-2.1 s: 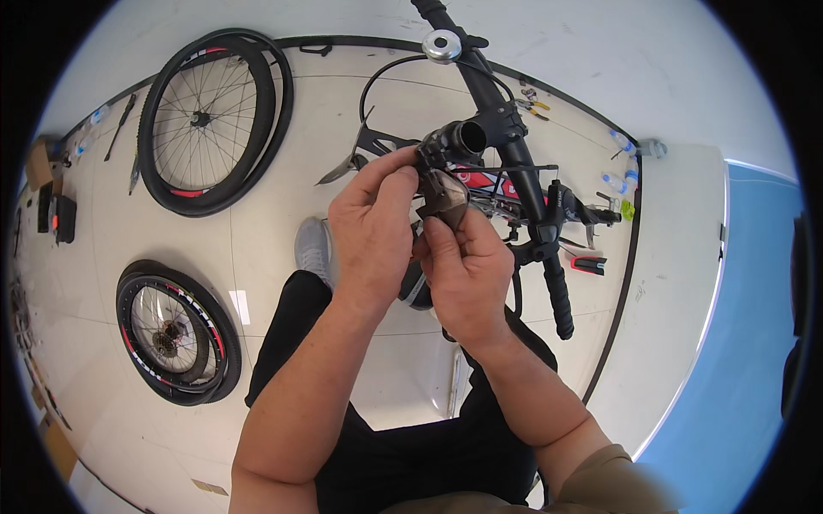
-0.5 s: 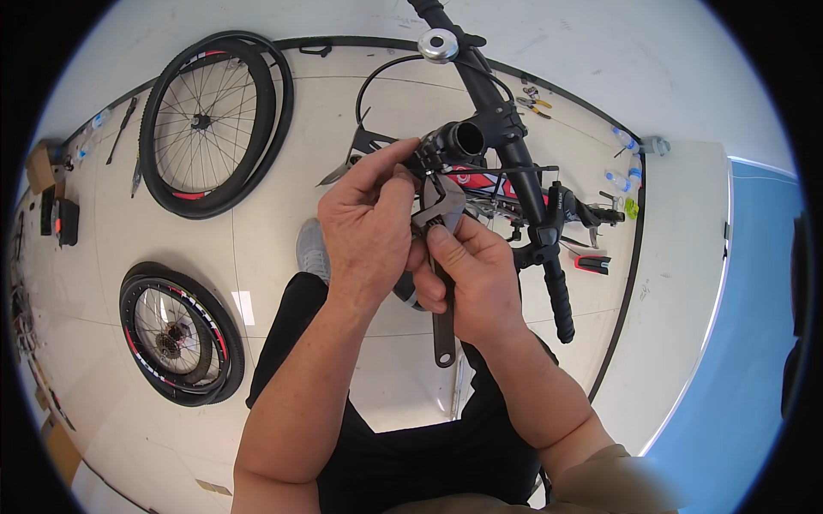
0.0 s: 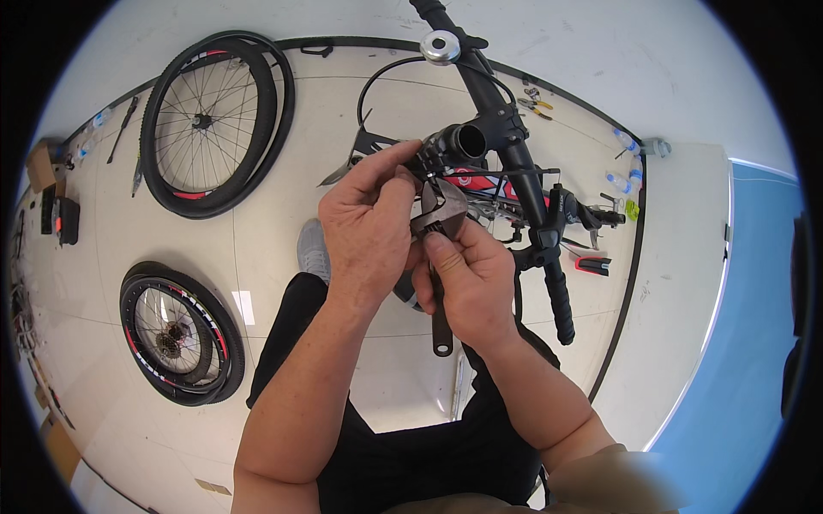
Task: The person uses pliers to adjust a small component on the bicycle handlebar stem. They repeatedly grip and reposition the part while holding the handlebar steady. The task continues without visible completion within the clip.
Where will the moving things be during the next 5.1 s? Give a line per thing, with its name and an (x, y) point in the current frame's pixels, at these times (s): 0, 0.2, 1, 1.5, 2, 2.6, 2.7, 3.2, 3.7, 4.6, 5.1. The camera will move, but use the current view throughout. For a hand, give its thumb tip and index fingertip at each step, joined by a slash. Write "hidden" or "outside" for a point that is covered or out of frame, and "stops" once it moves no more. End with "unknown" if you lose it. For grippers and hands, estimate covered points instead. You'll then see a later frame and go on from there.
adjustable steel wrench: (440, 262) (442, 255) (452, 245) (453, 242) (452, 239) (450, 240) (450, 238) (451, 241) (454, 221) (447, 265) (444, 265)
left hand: (403, 172)/(415, 147) (405, 174)/(415, 148) (413, 175)/(428, 145) (416, 170)/(432, 143) (420, 170)/(436, 144) (414, 172)/(431, 148) (412, 172)/(429, 148) (413, 169)/(431, 146) (413, 168)/(432, 147) (407, 168)/(425, 147) (405, 169)/(428, 148)
right hand: (435, 235)/(418, 237) (431, 235)/(418, 230) (445, 221)/(439, 226) (444, 219)/(438, 214) (441, 213)/(438, 210) (435, 215)/(433, 212) (436, 215)/(430, 213) (435, 216)/(428, 209) (442, 217)/(445, 215) (469, 208)/(419, 228) (468, 198)/(420, 254)

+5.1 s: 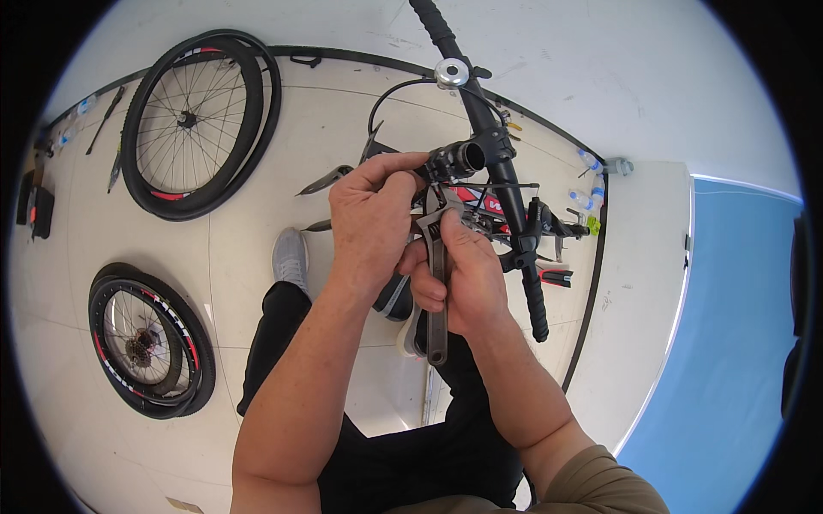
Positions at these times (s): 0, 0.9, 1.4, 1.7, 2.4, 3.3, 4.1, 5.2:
adjustable steel wrench: (437, 266) (434, 264) (434, 264) (445, 230) (438, 260) (436, 242) (434, 241) (446, 225)
right hand: (460, 207)/(416, 255) (454, 208)/(418, 236) (451, 207)/(418, 233) (436, 214)/(429, 222) (444, 217)/(418, 233) (431, 215)/(415, 223) (437, 210)/(419, 226) (432, 215)/(436, 224)

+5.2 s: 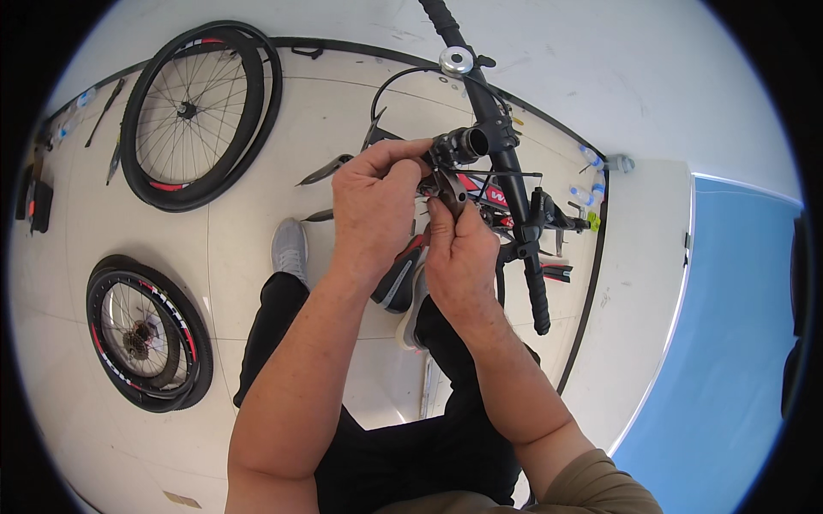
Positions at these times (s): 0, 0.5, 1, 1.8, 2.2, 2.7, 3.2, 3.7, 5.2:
adjustable steel wrench: (449, 215) (437, 258) (433, 256) (440, 238) (448, 219) (437, 254) stops
right hand: (435, 204)/(438, 214) (448, 208)/(415, 225) (446, 201)/(412, 218) (430, 202)/(418, 216) (435, 213)/(430, 220) (448, 200)/(414, 220) (446, 198)/(418, 218) (441, 202)/(416, 217) (439, 210)/(415, 209)

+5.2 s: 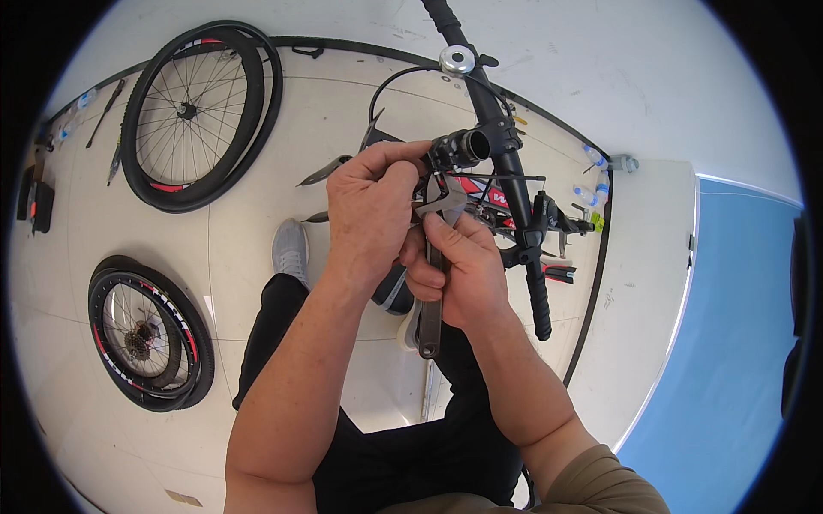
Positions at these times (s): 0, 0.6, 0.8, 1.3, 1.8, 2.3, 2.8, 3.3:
adjustable steel wrench: (435, 260) (429, 259) (429, 258) (430, 258) (434, 252) (442, 224) (440, 253) (440, 260)
right hand: (439, 214)/(414, 213) (437, 211)/(414, 222) (436, 209)/(418, 231) (439, 217)/(424, 215) (430, 222)/(420, 216) (443, 221)/(429, 215) (455, 219)/(429, 225) (464, 214)/(429, 226)

